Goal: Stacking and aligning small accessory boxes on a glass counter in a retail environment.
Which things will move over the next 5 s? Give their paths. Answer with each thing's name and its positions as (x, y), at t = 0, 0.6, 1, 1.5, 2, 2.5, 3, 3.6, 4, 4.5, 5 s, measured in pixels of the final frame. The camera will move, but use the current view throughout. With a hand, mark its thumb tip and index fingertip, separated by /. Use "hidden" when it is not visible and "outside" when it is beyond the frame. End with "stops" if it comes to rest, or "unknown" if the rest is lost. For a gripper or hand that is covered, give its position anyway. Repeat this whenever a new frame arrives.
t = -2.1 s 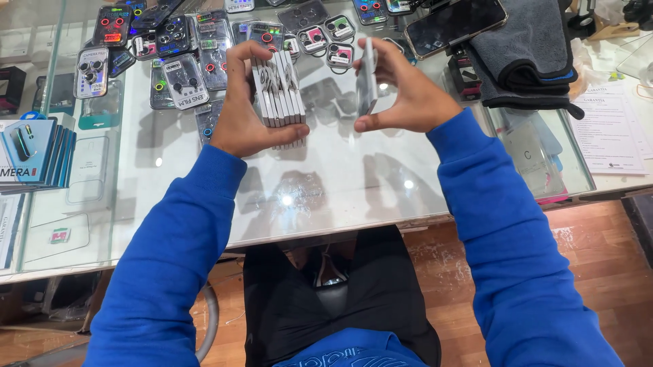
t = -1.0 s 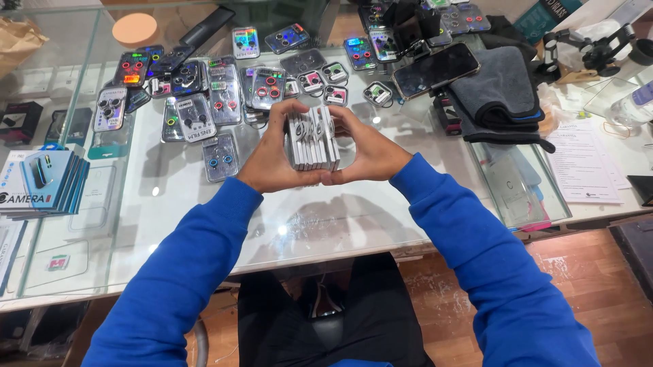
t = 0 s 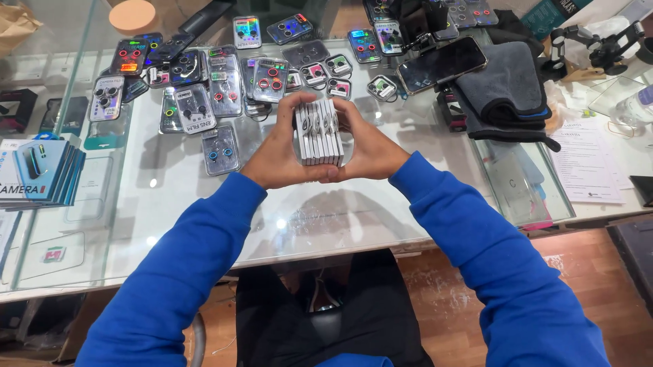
stack of slim white accessory boxes: (318, 131) (298, 130) (316, 131) (316, 131) (320, 133) (319, 136) (323, 135) (313, 138) (313, 135) (318, 135) (319, 137)
left hand: (335, 172)/(311, 96) (323, 173)/(295, 86) (331, 171)/(304, 87) (329, 175)/(300, 86) (335, 175)/(305, 87) (336, 183)/(310, 92) (330, 185)/(304, 88) (335, 187)/(309, 84) (329, 180)/(304, 88) (331, 180)/(310, 93) (327, 186)/(307, 93)
right hand: (320, 183)/(321, 102) (345, 172)/(345, 96) (319, 180)/(326, 101) (336, 181)/(337, 98) (321, 183)/(323, 98) (318, 183)/(321, 98) (324, 185)/(327, 99) (317, 186)/(322, 102) (323, 178)/(326, 98) (319, 178)/(322, 103) (321, 179)/(325, 103)

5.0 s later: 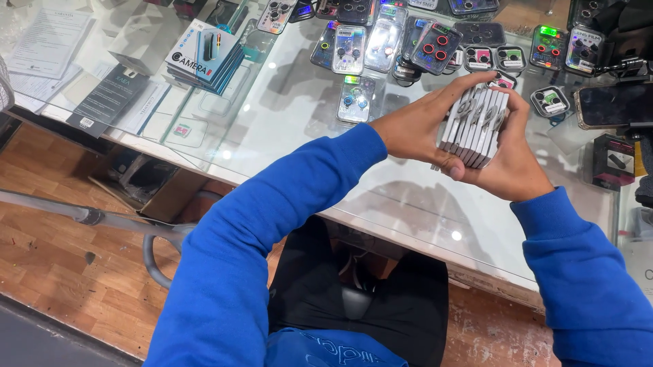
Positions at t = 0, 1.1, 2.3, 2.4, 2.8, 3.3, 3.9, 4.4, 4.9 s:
stack of slim white accessory boxes: (474, 124) (480, 121) (487, 109) (488, 105) (489, 111) (499, 108) (484, 118) (481, 116) (489, 110)
left hand: (461, 177)/(488, 73) (462, 178)/(497, 71) (492, 161)/(480, 77) (495, 155)/(474, 83) (461, 135)/(471, 81) (485, 137)/(480, 49) (483, 136)/(478, 67) (473, 102)/(478, 54) (459, 78)/(466, 47)
right hand: (447, 168)/(497, 92) (447, 169)/(513, 73) (446, 149)/(527, 67) (440, 154)/(527, 69) (466, 146)/(526, 71) (465, 138)/(535, 83) (456, 144)/(511, 95) (454, 149)/(502, 86) (457, 145)/(511, 85)

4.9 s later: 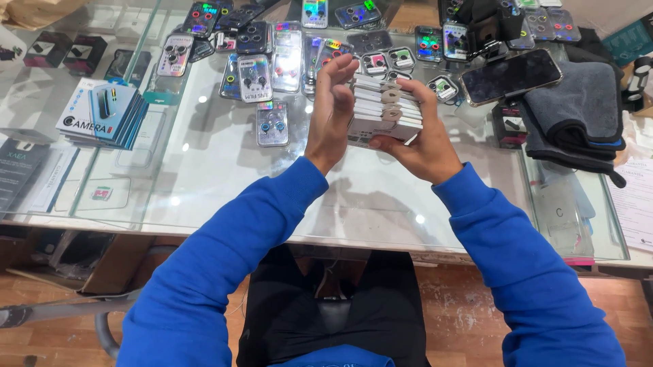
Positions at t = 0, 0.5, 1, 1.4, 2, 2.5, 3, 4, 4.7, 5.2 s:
stack of slim white accessory boxes: (385, 110) (380, 110) (385, 114) (385, 122) (383, 126) (388, 122) (391, 117) (388, 113) (394, 117) (395, 123)
left hand: (342, 91)/(352, 58) (369, 83)/(367, 78) (363, 93)/(369, 91) (367, 94)/(372, 92) (365, 95)/(371, 95) (387, 117)/(376, 96) (397, 130)/(379, 93) (396, 131)/(375, 89) (398, 134)/(381, 93) (394, 155)/(385, 88)
right hand: (371, 145)/(398, 84) (363, 143)/(404, 67) (361, 151)/(390, 86) (407, 101)/(388, 92) (390, 146)/(388, 95) (380, 148)/(391, 93) (379, 148)/(392, 89) (379, 142)/(396, 85) (381, 145)/(398, 95) (385, 146)/(396, 100)

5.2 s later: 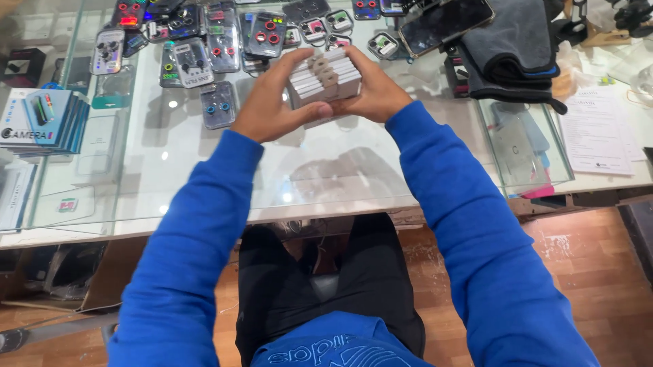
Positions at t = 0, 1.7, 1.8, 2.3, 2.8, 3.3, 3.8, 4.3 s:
stack of slim white accessory boxes: (323, 81) (315, 84) (312, 83) (319, 82) (313, 76) (300, 83) stops
right hand: (319, 106)/(322, 59) (316, 109)/(318, 53) (316, 109)/(318, 54) (315, 109)/(320, 58) (322, 98)/(322, 44) (316, 99)/(304, 55) (327, 89)/(318, 50) (311, 125)/(308, 46)

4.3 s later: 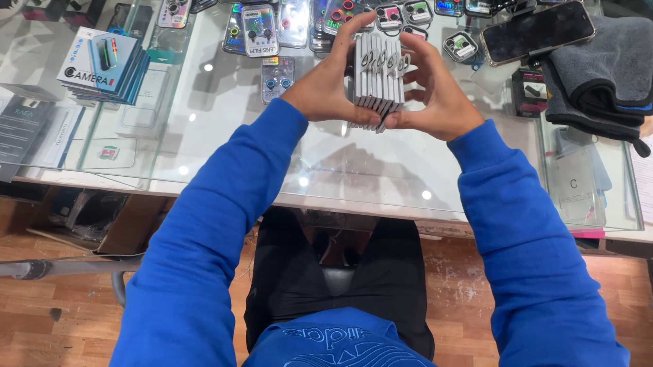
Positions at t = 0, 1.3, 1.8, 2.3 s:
left hand: (381, 122)/(372, 15) (379, 130)/(384, 42) stops
right hand: (384, 124)/(400, 38) (385, 118)/(397, 40) (382, 118)/(398, 50) (378, 125)/(389, 47)

